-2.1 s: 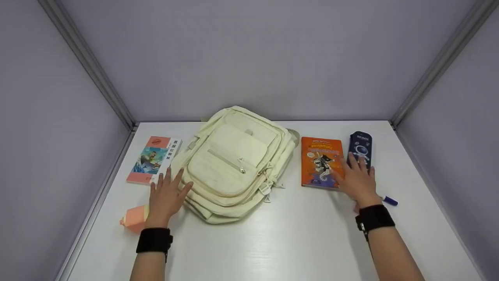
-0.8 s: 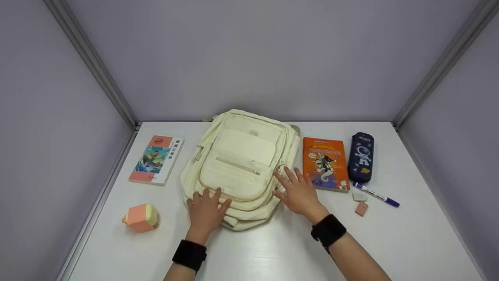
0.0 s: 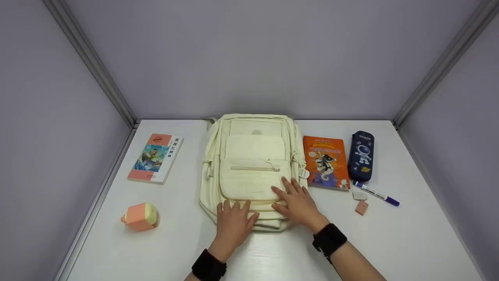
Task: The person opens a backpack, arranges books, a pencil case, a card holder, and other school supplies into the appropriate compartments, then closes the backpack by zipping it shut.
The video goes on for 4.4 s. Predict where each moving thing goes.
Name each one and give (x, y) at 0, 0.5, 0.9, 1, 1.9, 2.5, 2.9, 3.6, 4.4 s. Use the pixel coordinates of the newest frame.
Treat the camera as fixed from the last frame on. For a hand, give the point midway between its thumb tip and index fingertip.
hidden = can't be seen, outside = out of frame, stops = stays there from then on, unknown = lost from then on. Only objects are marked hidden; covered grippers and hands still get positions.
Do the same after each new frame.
cream backpack: (253, 169) (253, 169) (245, 164) (243, 163) (242, 163) (242, 163) (242, 163) (242, 163) (248, 158)
left hand: (255, 205) (247, 203) (239, 192) (237, 191) (233, 190) (238, 191) (239, 190) (240, 189) (249, 182)
right hand: (273, 194) (275, 193) (263, 189) (263, 190) (297, 174) (296, 171) (295, 179) (296, 195) (299, 188)

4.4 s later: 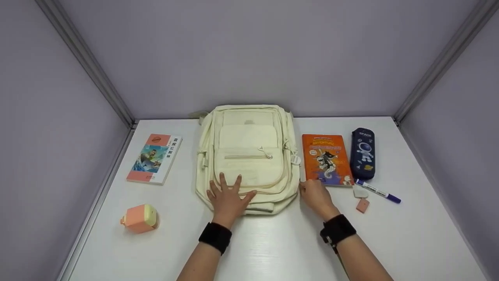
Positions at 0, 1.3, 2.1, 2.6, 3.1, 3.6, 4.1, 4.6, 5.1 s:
right hand: (299, 187) (290, 208) (286, 205) (283, 205) (287, 191) (287, 184) (289, 187) (285, 185) (286, 183)

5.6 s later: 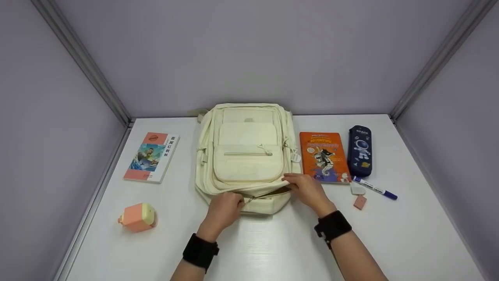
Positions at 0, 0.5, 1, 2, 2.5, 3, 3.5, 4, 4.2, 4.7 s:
left hand: (244, 202) (233, 203) (226, 204) (237, 203) (221, 198) (198, 196) (196, 185) (196, 174) (196, 171) (195, 165)
right hand: (284, 182) (287, 182) (290, 185) (261, 192) (267, 190) (267, 194) (266, 196) stops

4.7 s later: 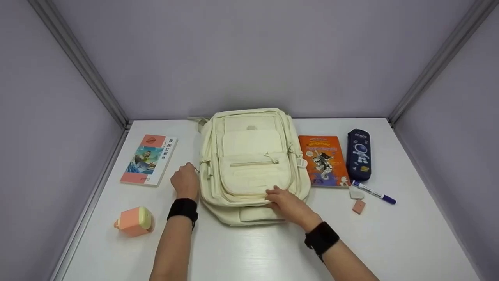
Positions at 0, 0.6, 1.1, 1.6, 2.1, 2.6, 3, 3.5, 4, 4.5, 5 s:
left hand: (193, 169) (194, 165) (196, 164) (204, 166) (245, 189) (244, 192) (242, 182) (233, 168) (227, 157) (230, 161) (222, 154)
right hand: (266, 202) (267, 202) (266, 201) (266, 200) (268, 197) (269, 191) (276, 181) (286, 162) (288, 151) (288, 138) (290, 142)

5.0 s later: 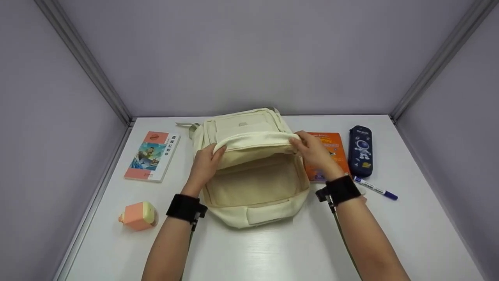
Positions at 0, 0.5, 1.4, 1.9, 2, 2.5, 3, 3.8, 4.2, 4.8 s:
orange book: (328, 155) (328, 155) (322, 162) (319, 166) (318, 166) (319, 166) (320, 163) (320, 156) (328, 147) (329, 132)
left hand: (224, 150) (216, 144) (209, 141) stops
right hand: (291, 138) (316, 157) (308, 183) (334, 181) (335, 183) (335, 185) (337, 179) (341, 160) (352, 154) (357, 147)

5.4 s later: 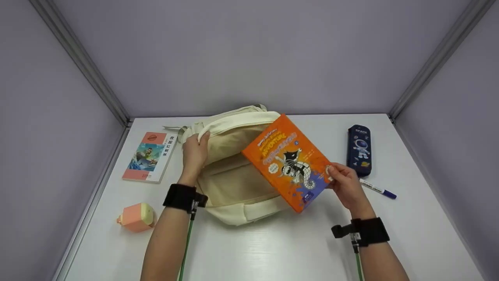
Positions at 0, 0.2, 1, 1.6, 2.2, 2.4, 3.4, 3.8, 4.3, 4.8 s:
orange book: (289, 162) (283, 179) (271, 178) (264, 176) (262, 171) (261, 171) (243, 161) (246, 160) (247, 165) (247, 165)
left hand: (208, 138) (208, 137) (208, 138) (209, 138) (209, 137) (210, 137) (209, 138) (210, 139) (215, 142) (226, 155)
right hand: (325, 165) (317, 175) (299, 181) (292, 182) (286, 181) (284, 183) (271, 171) (271, 170) (278, 158) (285, 148)

